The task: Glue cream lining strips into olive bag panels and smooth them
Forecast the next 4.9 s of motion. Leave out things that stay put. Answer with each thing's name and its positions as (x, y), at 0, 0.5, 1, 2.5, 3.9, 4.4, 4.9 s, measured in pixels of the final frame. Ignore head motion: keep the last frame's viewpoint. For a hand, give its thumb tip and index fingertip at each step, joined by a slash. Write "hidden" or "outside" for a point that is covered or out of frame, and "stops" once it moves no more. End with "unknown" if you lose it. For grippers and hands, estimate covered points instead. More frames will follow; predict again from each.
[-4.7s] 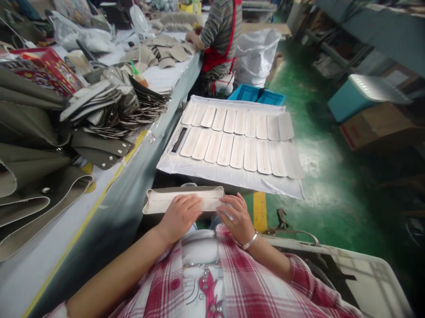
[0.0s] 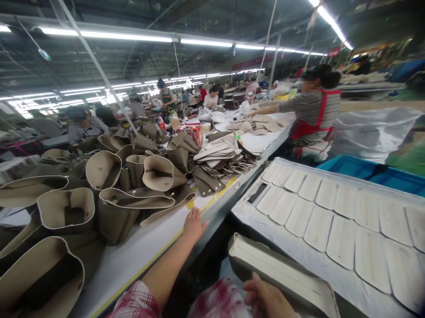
olive bag with cream base lining: (282, 276) hidden hidden (278, 274) (272, 268) stops
yellow forked plastic tool: (191, 201) (192, 200) hidden outside outside outside (339, 317)
left hand: (205, 219)/(198, 209) (195, 203)/(187, 203) unknown

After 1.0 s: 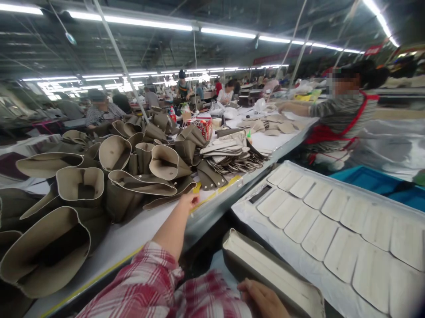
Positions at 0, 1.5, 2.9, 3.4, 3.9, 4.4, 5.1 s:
olive bag with cream base lining: hidden (269, 273) (264, 267) (265, 270) (267, 268) (276, 280) (271, 277)

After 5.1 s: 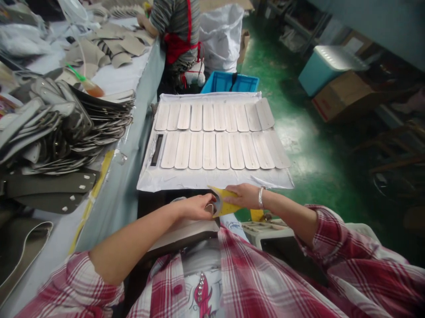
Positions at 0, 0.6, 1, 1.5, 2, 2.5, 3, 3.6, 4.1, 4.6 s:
yellow forked plastic tool: (228, 201) (219, 207) (219, 208) (219, 214) (219, 220) (234, 220) (254, 233) (239, 229) (235, 227) (232, 222)
left hand: (216, 219)/(217, 205) (209, 218)/(218, 210) (203, 181)/(213, 195) (208, 197)/(206, 211) (205, 205)/(210, 211) (208, 201)/(211, 207) (210, 211)/(214, 206) (223, 253)/(210, 203) (223, 245)/(210, 199) (216, 235)/(214, 201)
right hand: (225, 198)/(230, 199) (216, 196)/(221, 200) (215, 198)/(221, 201) (213, 201)/(218, 202) (212, 207)/(216, 207) (224, 207)/(234, 215) (251, 234)/(245, 230) (231, 230)/(237, 228) (227, 227)/(229, 229) (226, 224)/(229, 223)

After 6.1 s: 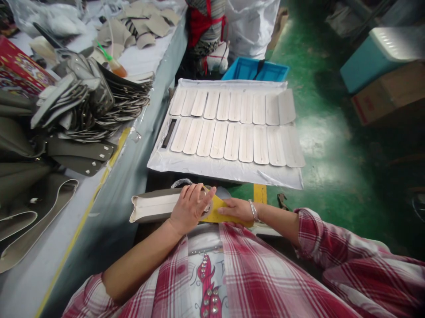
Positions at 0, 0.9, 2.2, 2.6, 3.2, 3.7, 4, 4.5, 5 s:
yellow forked plastic tool: (224, 212) (213, 211) (225, 172) (221, 168) (219, 172) (208, 172) (242, 186) (229, 198) (233, 229)
left hand: (202, 205)/(214, 190) (195, 209)/(204, 187) (207, 211)/(206, 186) (206, 210)/(205, 185) (208, 217)/(206, 188) (207, 213)/(206, 189) (204, 216)/(204, 190) stops
right hand: (216, 211)/(223, 217) (206, 208)/(210, 215) (218, 164)/(216, 167) (214, 162)/(212, 167) (210, 166)/(208, 169) (197, 174)/(197, 174) (229, 179)/(226, 180) (219, 192)/(217, 192) (224, 215)/(225, 237)

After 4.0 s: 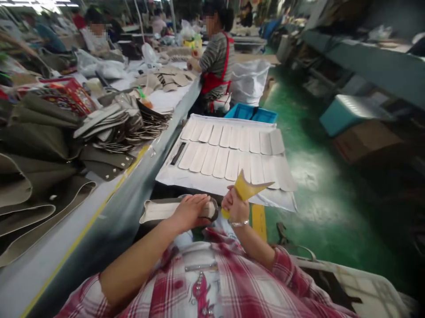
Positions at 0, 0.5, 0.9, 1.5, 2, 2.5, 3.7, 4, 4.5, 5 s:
yellow forked plastic tool: (241, 193) (231, 202) (233, 231) (219, 227) (213, 220) (243, 205) hidden (232, 206) (224, 204) (231, 218)
left hand: (207, 221)/(209, 198) (206, 222)/(208, 196) (207, 220)/(209, 195) (193, 218)/(210, 198) (191, 223)/(206, 196) (201, 228)/(202, 199) (204, 217)/(206, 196) (204, 219)/(206, 211) (203, 215)/(204, 215) (206, 219)/(207, 196)
right hand: (231, 186)/(228, 188) (223, 195)/(220, 198) (226, 217)/(226, 239) (212, 218)/(217, 237) (207, 214)/(213, 234) (228, 201)/(232, 213) unknown

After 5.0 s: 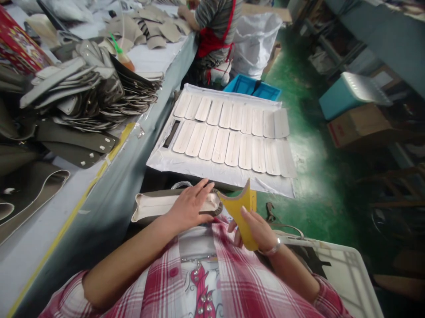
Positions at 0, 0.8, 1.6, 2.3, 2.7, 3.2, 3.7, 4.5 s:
olive bag with cream base lining: (176, 205) (175, 205) (177, 204) (186, 209) (182, 210) (178, 206) (175, 202) (176, 206)
yellow forked plastic tool: (244, 217) (226, 221) (230, 228) (219, 239) (261, 228) (248, 191) (245, 184) (239, 175)
left hand: (212, 215)/(213, 189) (197, 212)/(217, 188) (232, 200)/(227, 177) (226, 198)/(221, 174) (213, 217)/(206, 191) (217, 220)/(217, 195) (216, 216)/(217, 193) (216, 218)/(222, 204)
right hand: (241, 206)/(231, 224) (219, 218)/(226, 234) (212, 212)/(223, 230) (221, 239)/(229, 245) (250, 229)/(248, 235) (242, 182)/(234, 190) unknown

